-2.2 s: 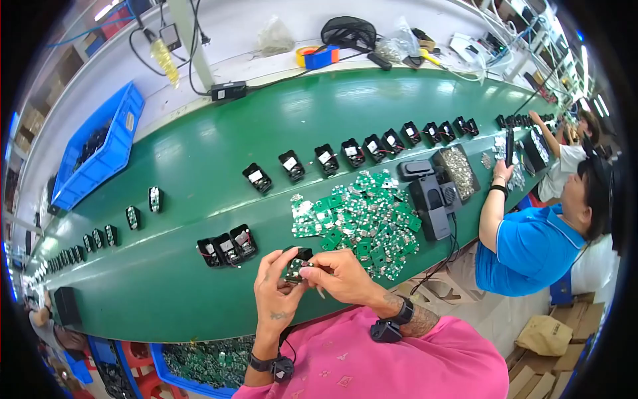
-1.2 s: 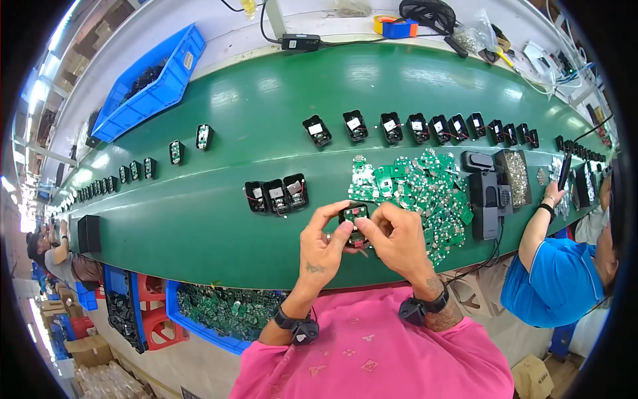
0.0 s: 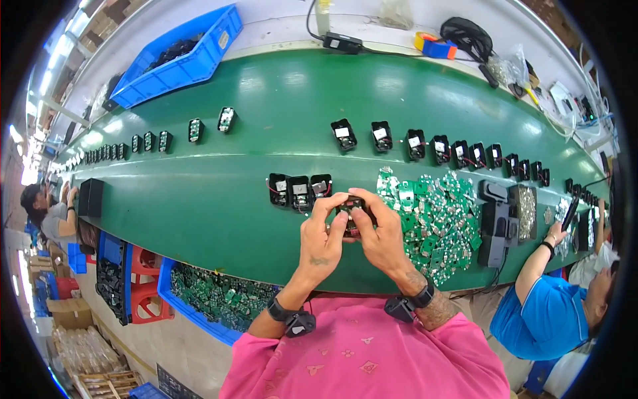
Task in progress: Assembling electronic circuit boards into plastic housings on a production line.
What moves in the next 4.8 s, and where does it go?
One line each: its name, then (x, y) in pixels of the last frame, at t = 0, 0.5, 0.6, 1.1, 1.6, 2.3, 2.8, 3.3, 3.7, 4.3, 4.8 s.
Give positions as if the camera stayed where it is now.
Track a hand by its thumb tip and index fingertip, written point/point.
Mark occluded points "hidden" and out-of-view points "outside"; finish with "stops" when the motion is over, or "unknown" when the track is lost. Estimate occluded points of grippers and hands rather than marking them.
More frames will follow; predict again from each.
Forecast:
black plastic housing: (351, 216) (350, 226) (356, 234) (340, 226) (345, 256) (350, 263) (337, 231) (276, 131) (271, 126) (263, 117) (263, 117)
green circuit board: (350, 216) hidden hidden hidden hidden hidden hidden (276, 129) (272, 124) (263, 116) (263, 116)
black plastic housing: (343, 135) (343, 135) (343, 135) (343, 135) (343, 135) (343, 135) (343, 135) (343, 135) (343, 135) (310, 126) (357, 211)
green circuit board: hidden hidden hidden hidden hidden hidden hidden hidden hidden (384, 177) (374, 221)
left hand: (346, 216)/(343, 193) (347, 230)/(348, 213) (351, 237)/(352, 222) (327, 218)/(335, 203) (314, 237)/(360, 235) (312, 225)/(356, 225) (320, 215)/(357, 208) (292, 131)/(271, 123) (302, 126)/(275, 94) (312, 137)/(319, 108) (367, 225)/(377, 203)
right hand: (355, 213)/(353, 190) (354, 237)/(350, 209) (356, 239)/(351, 215) (343, 240)/(346, 197) (361, 268)/(347, 250) (358, 276)/(351, 236) (348, 252)/(347, 205) (361, 245)/(375, 199) (383, 188)/(399, 180) (383, 187)/(383, 175) (388, 223)/(382, 212)

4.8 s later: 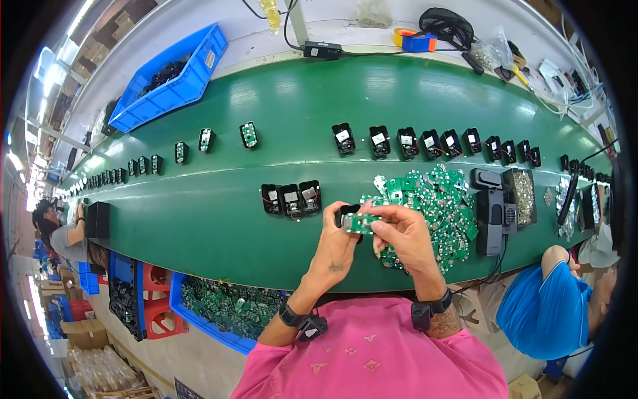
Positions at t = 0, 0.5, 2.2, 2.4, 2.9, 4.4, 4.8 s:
black plastic housing: (347, 215) (356, 220) (363, 223) (362, 224) (354, 217) (354, 222) (344, 210)
green circuit board: (361, 223) (360, 232) (365, 240) (362, 240) (358, 221) (354, 224) (343, 215)
left hand: (357, 228)/(365, 206) (362, 240)/(352, 200) (354, 245)/(373, 213) (354, 246)/(371, 213) (356, 228)/(349, 195) (348, 223)/(348, 205) (335, 213)/(337, 193)
right hand: (374, 224)/(368, 214) (371, 235)/(373, 224) (371, 248)/(374, 246) (370, 248)/(373, 246) (380, 226)/(384, 223) (358, 226)/(357, 195) (346, 216)/(345, 186)

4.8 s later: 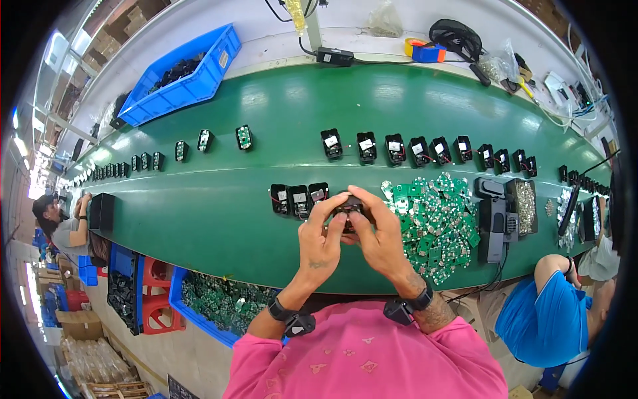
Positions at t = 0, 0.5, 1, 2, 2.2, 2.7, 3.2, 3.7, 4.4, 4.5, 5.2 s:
black plastic housing: (350, 212) (343, 217) (252, 197) (253, 216) (290, 220) (346, 243) (358, 237) (355, 226) (261, 136) (262, 135) (256, 137)
green circuit board: (349, 217) (284, 203) (253, 196) hidden hidden hidden (357, 234) (356, 222) (261, 135) (262, 134) (256, 136)
black plastic housing: (332, 144) (332, 144) (332, 144) (332, 144) (332, 144) (332, 144) (332, 144) (332, 144) (332, 144) (332, 144) (260, 168)
black plastic housing: (367, 147) (367, 147) (367, 147) (367, 147) (367, 147) (367, 147) (367, 147) (367, 147) (367, 147) (367, 147) (348, 188)
left hand: (341, 214)/(344, 195) (337, 221)/(340, 204) (245, 193)/(249, 182) (246, 211)/(254, 191) (302, 223)/(279, 200) (344, 257)/(347, 231) (354, 254)/(349, 215) (343, 224)/(348, 213) (276, 155)/(260, 126) (273, 154)/(257, 126) (266, 186)/(271, 153)
right hand: (352, 218)/(351, 189) (351, 227)/(355, 195) (356, 248)/(355, 231) (356, 255)/(354, 242) (355, 254)/(352, 239) (353, 256)/(349, 230) (362, 235)/(357, 222) (364, 215)/(359, 242) (353, 236)/(356, 216) (352, 234)/(356, 213) (356, 200)/(349, 171)

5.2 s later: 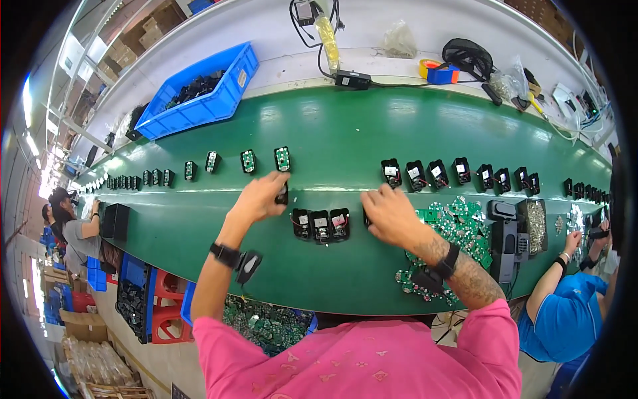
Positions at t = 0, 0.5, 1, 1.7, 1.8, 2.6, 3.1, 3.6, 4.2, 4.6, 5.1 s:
black plastic housing: (282, 194) (270, 218) (262, 219) (252, 221) stops
black plastic housing: (368, 214) (324, 227) (311, 229) stops
black plastic housing: (391, 173) (391, 173) (391, 173) (373, 172) (361, 192) (386, 269) (390, 259) (396, 262) (393, 251) stops
green circuit board: hidden hidden hidden hidden hidden (389, 256) (387, 266) (393, 263) (390, 264) (391, 266) (391, 270)
black plastic housing: (339, 223) (304, 232) (290, 225) stops
black plastic housing: (320, 225) (290, 228) (275, 227) stops
black plastic housing: (302, 223) (286, 215) (269, 205) stops
left hand: (286, 208)/(290, 176) (322, 247)/(295, 202) (291, 228)/(265, 198) (385, 184)/(374, 148) (378, 200)/(368, 168) (388, 257)/(393, 260) (387, 272)/(385, 239) (395, 271)/(395, 241) (387, 272)/(389, 244) (388, 273)/(393, 245) (386, 278)/(397, 250)
right hand: (373, 223)/(367, 195) (337, 242)/(313, 209) (309, 240)/(303, 199) (410, 230)/(417, 208) (410, 230)/(415, 211) (401, 267)/(400, 259) (404, 275)/(399, 267) (396, 264)/(397, 259) (399, 270)/(403, 269) (400, 273)/(404, 274) (399, 278)/(405, 279)

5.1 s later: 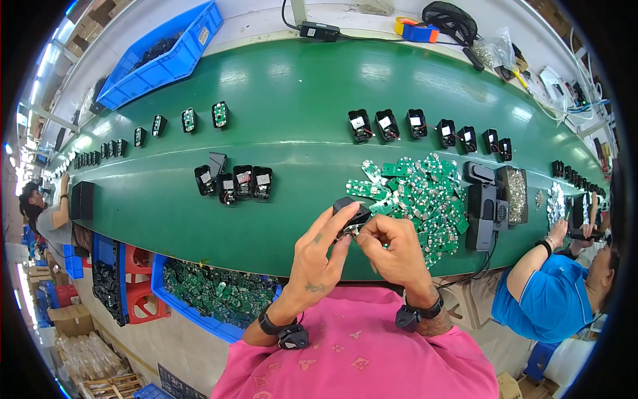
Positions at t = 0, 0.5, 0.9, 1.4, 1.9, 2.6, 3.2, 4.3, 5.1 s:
black plastic housing: (351, 213) (339, 207) (334, 219) (309, 220) (298, 224) (304, 139) (287, 110) stops
green circuit board: (351, 229) (342, 214) (332, 227) (309, 232) (298, 222) (302, 138) (287, 109) stops
black plastic housing: (359, 125) (359, 125) (359, 125) (359, 125) (359, 125) (359, 125) (346, 124) (332, 204) (355, 214)
left hand: (346, 239)/(356, 206) (338, 226)/(333, 194) (343, 231)/(344, 201) (321, 226)/(325, 198) (315, 229)/(317, 198) (305, 134)/(307, 122) (357, 144)/(342, 108) (340, 225)/(346, 212) (352, 224)/(350, 199)
right hand: (361, 239)/(368, 241) (356, 224)/(365, 216) (348, 232)/(353, 230) (334, 228)/(345, 232) (328, 224)/(342, 226) (351, 195)/(354, 177) (366, 176)/(377, 163) (344, 221)/(345, 206) (350, 228)/(345, 220)

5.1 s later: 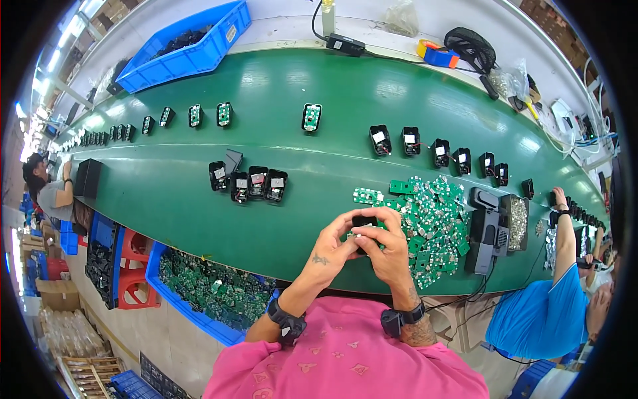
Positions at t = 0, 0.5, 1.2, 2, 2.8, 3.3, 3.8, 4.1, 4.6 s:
black plastic housing: (311, 118) (311, 118) (311, 118) (311, 118) (297, 126) (293, 136) (298, 112) (283, 110) (283, 110)
green circuit board: (311, 117) (311, 117) (311, 117) (311, 117) (296, 125) (297, 118) (298, 113) (283, 109) (283, 109)
black plastic housing: (364, 226) (372, 214) (384, 220) (348, 211) (314, 216) (312, 216) (310, 216) (305, 218) (338, 220)
green circuit board: (361, 233) (370, 228) (374, 236) (351, 225) (325, 223) (323, 224) (322, 224) (317, 222) (343, 232)
left hand: (362, 235)/(362, 211) (362, 229)/(363, 200) (363, 240)/(379, 207) (340, 227)/(349, 199) (321, 229)/(316, 203) unknown
right hand: (359, 238)/(356, 231) (386, 232)/(385, 229) (383, 246)/(386, 247) (354, 232)/(359, 233) (317, 137)/(298, 123) (317, 150)/(289, 135) (316, 114)/(294, 105) (316, 132)/(306, 120) (359, 238)/(361, 234)

